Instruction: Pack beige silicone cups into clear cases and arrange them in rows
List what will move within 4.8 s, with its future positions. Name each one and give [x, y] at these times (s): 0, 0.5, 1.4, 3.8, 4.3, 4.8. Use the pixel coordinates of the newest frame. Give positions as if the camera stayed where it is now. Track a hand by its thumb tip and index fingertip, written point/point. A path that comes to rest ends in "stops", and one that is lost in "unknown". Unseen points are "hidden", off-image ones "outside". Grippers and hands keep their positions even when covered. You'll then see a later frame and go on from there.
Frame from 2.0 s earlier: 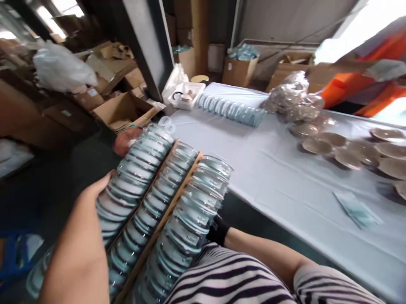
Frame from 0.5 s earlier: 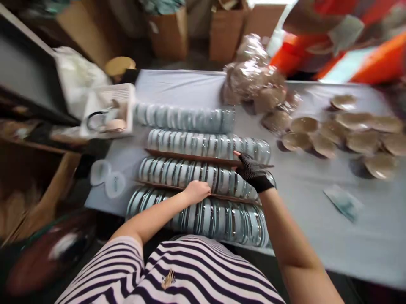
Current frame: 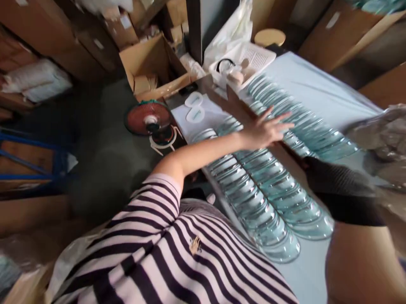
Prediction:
row of clear cases: [241, 194] [241, 194] [241, 194] [290, 236] [274, 217] [252, 181]
cardboard divider strips: [266, 135] [188, 84] [142, 85] stops
left hand: [267, 142]/[251, 144] [160, 54]/[159, 46] [147, 78]/[143, 68] [303, 241]/[326, 251] [219, 151]/[217, 159] [205, 127]/[204, 135]
right hand: [302, 164]/[299, 163] [248, 118]/[252, 106] [188, 113]/[188, 113] outside outside/[322, 300] [294, 249]/[287, 247]

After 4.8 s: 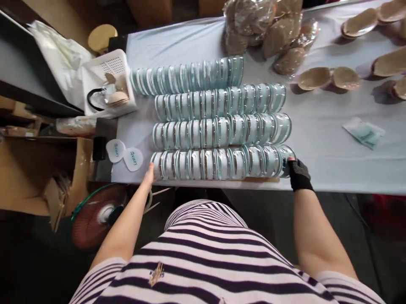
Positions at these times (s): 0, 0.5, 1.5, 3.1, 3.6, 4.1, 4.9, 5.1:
row of clear cases: [222, 163] [212, 162] [213, 166] stops
left hand: [150, 163]/[157, 166] [157, 156]/[157, 151] [163, 161]/[162, 151] [170, 171]/[170, 160] [178, 170]/[179, 157] [192, 172]/[194, 157] stops
right hand: [289, 158]/[285, 160] [190, 149]/[193, 148] [167, 169]/[172, 167] [170, 158]/[175, 159] [184, 182]/[187, 180] [194, 153]/[197, 151] [194, 164]/[196, 161] [192, 166]/[194, 162]

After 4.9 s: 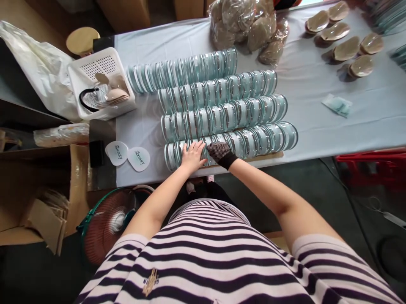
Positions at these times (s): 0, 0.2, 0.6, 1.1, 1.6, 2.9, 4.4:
left hand: [206, 158]/[205, 144] [206, 158]/[205, 144] [209, 159]/[207, 144] [219, 156]/[217, 141] [221, 158]/[219, 141] [245, 155]/[244, 139] [257, 151]/[254, 137]
right hand: [209, 151]/[209, 148] [207, 152]/[207, 149] [216, 162]/[216, 161] [218, 140]/[216, 138] unknown

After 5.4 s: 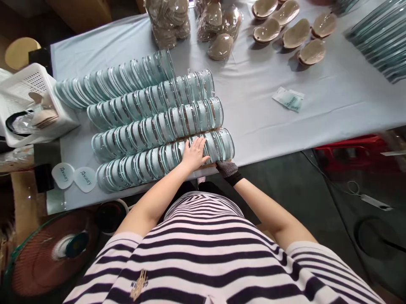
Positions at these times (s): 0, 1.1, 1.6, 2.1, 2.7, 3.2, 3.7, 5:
stack of white Sbeauty cards: [85, 178] [85, 178] [85, 178] [92, 171] [78, 171] [67, 167] [86, 182] [180, 171]
left hand: [209, 156]/[205, 140] [224, 154]/[222, 138] [111, 170]/[100, 162] [92, 176]/[90, 174] [71, 176]/[67, 173] unknown
right hand: [215, 167]/[216, 167] [230, 165]/[228, 165] [151, 179]/[147, 177] [89, 174]/[97, 163] [74, 168]/[77, 163] [63, 173]/[70, 171] [82, 181]/[83, 180] [183, 162]/[184, 162]

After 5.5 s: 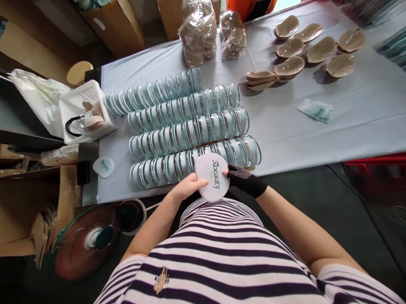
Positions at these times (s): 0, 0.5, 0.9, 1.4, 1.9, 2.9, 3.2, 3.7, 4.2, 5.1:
stack of white Sbeauty cards: [212, 177] [217, 172] [212, 162] [238, 133] [247, 128] [249, 129] [252, 129] [248, 130] [237, 129] [237, 131]
white Sbeauty card: hidden hidden [216, 160] [266, 167] [254, 158] hidden hidden hidden hidden hidden
white Sbeauty card: hidden hidden hidden hidden hidden hidden hidden [249, 131] [258, 165] [246, 156]
left hand: [209, 181]/[214, 177] [210, 174]/[217, 170] [212, 163]/[212, 163] [226, 138]/[227, 133] [235, 133]/[237, 129] [237, 133]/[238, 129] [241, 134]/[241, 130] [243, 136]/[240, 131] [229, 134]/[226, 129] [227, 136]/[227, 131]
right hand: [222, 172]/[217, 171] [228, 173]/[219, 168] [226, 166]/[225, 155] [280, 173]/[277, 176] [259, 160]/[262, 160] [250, 161]/[247, 160] [251, 154]/[248, 159] [254, 139]/[266, 127] [269, 170]/[267, 171] [240, 163]/[237, 163]

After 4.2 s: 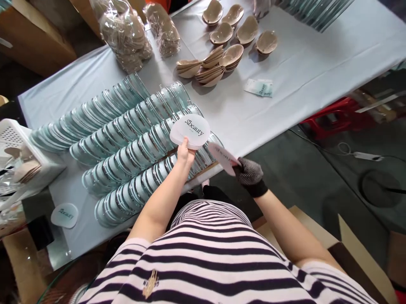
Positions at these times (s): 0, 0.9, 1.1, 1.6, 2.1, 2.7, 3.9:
stack of white Sbeauty cards: [190, 131] [191, 133] [191, 133] [189, 135] [176, 136] [179, 137] [178, 141]
white Sbeauty card: [223, 158] [213, 151] hidden hidden hidden hidden hidden
white Sbeauty card: hidden hidden hidden [196, 132] [205, 174] [194, 164] hidden
left hand: [187, 136]/[185, 131] [187, 138]/[186, 132] [186, 138]/[185, 133] [188, 138]/[185, 132] [174, 141]/[171, 136] [176, 140]/[173, 135] [178, 145]/[175, 139]
right hand: [232, 160]/[232, 160] [208, 160]/[207, 160] [205, 163]/[202, 160] [207, 133]/[208, 126] [213, 180]/[211, 175] [198, 167]/[200, 166] [196, 140]/[196, 134]

